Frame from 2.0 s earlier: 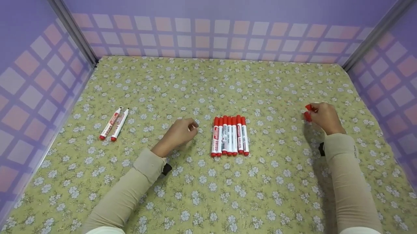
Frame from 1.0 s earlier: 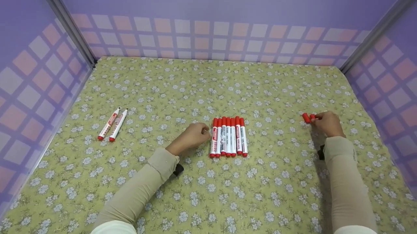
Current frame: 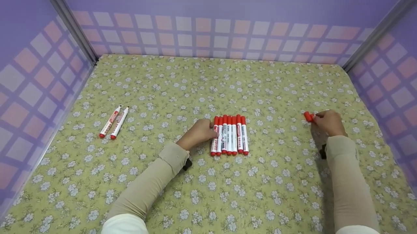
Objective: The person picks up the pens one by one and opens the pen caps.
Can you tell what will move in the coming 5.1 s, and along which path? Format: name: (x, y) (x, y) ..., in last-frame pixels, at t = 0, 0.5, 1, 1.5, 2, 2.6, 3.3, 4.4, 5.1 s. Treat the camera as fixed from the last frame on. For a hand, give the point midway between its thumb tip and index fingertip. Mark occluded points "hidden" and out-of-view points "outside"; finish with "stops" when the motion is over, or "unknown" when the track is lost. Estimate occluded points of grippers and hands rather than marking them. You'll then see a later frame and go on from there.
white marker with red label: (214, 138) (212, 139) (209, 138) (206, 133) (202, 127) (212, 118) (222, 119) (228, 120) (231, 121)
red marker cap: (216, 121) (216, 121) (216, 120) (217, 117) (218, 113) (227, 113) (234, 118) (237, 120) hidden
left hand: (212, 132) (212, 131) (211, 128) (211, 124) (209, 116) (216, 113) (224, 117) (231, 117) (229, 118)
right hand: (310, 115) (309, 114) (308, 115) (310, 109) (300, 103) (281, 101) (246, 111) (231, 119) (235, 121)

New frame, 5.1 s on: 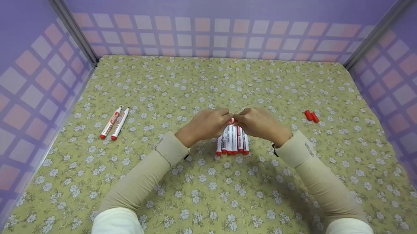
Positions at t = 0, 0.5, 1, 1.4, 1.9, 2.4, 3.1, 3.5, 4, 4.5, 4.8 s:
white marker with red label: (231, 121) (231, 119) (230, 117) (227, 117) (216, 116) (203, 113) (178, 109) (161, 106) (144, 110) (135, 114) (132, 117)
left hand: (229, 118) (230, 117) (228, 117) (224, 116) (215, 116) (203, 112) (179, 106) (163, 104) (146, 105) (136, 110) (132, 113)

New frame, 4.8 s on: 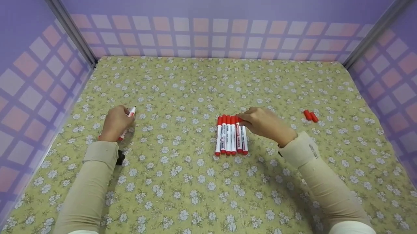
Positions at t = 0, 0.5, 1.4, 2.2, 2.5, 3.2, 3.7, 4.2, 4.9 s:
white marker with red label: (130, 118) (126, 121) (126, 123) (122, 129) stops
red marker cap: hidden hidden hidden (244, 117) (250, 112) (271, 105) (287, 106) (297, 110) (304, 114)
left hand: (130, 114) (127, 118) (126, 121) (130, 111) (140, 109) (170, 114) (190, 117) (201, 120) (213, 126)
right hand: (236, 120) (236, 120) (237, 122) (240, 115) (246, 111) (267, 104) (283, 105) (293, 108) (300, 114)

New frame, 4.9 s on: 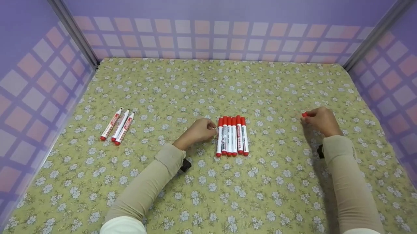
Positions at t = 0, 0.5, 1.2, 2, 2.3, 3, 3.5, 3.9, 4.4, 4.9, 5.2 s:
white marker with red end: (220, 140) (219, 139) (219, 139) (217, 139) (217, 140) (213, 137) (209, 131) (214, 123) (219, 122) (222, 122) (224, 122)
red marker cap: (221, 122) (221, 122) (220, 122) (220, 122) (220, 122) (221, 119) (223, 118) (227, 119) (230, 122) (232, 122) (234, 122)
left hand: (214, 127) (217, 130) (215, 131) (217, 133) (215, 131) (211, 127) (214, 121) (217, 118) (221, 120) (224, 121) (225, 121)
right hand: (301, 115) (299, 117) (300, 119) (299, 120) (299, 120) (304, 112) (294, 108) (277, 108) (249, 115) (232, 120) (227, 122)

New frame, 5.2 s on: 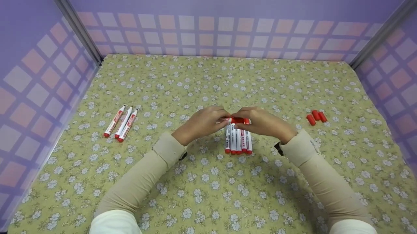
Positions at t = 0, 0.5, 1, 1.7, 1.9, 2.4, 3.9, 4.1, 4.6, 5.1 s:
white marker with red end: (227, 120) (228, 121) (229, 123) (229, 124) (229, 124) (229, 125) (224, 120) (217, 118) (204, 113) (177, 115)
left hand: (229, 119) (230, 119) (231, 123) (229, 124) (230, 123) (228, 125) (224, 118) (219, 117) (206, 112) (186, 105)

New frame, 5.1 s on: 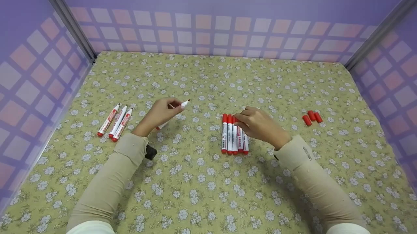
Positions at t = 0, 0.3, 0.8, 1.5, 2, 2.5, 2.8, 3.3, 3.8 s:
white marker with red end: (173, 114) (161, 114) (148, 116) (134, 120) (128, 123) (129, 124) (129, 124) (127, 127) hidden
left hand: (182, 105) (170, 103) (153, 103) (139, 107) (132, 112) (133, 115) (133, 115) (133, 111) (140, 104)
right hand: (232, 119) (232, 120) (234, 120) (235, 123) (236, 124) (236, 125) (236, 125) (238, 124) (243, 117)

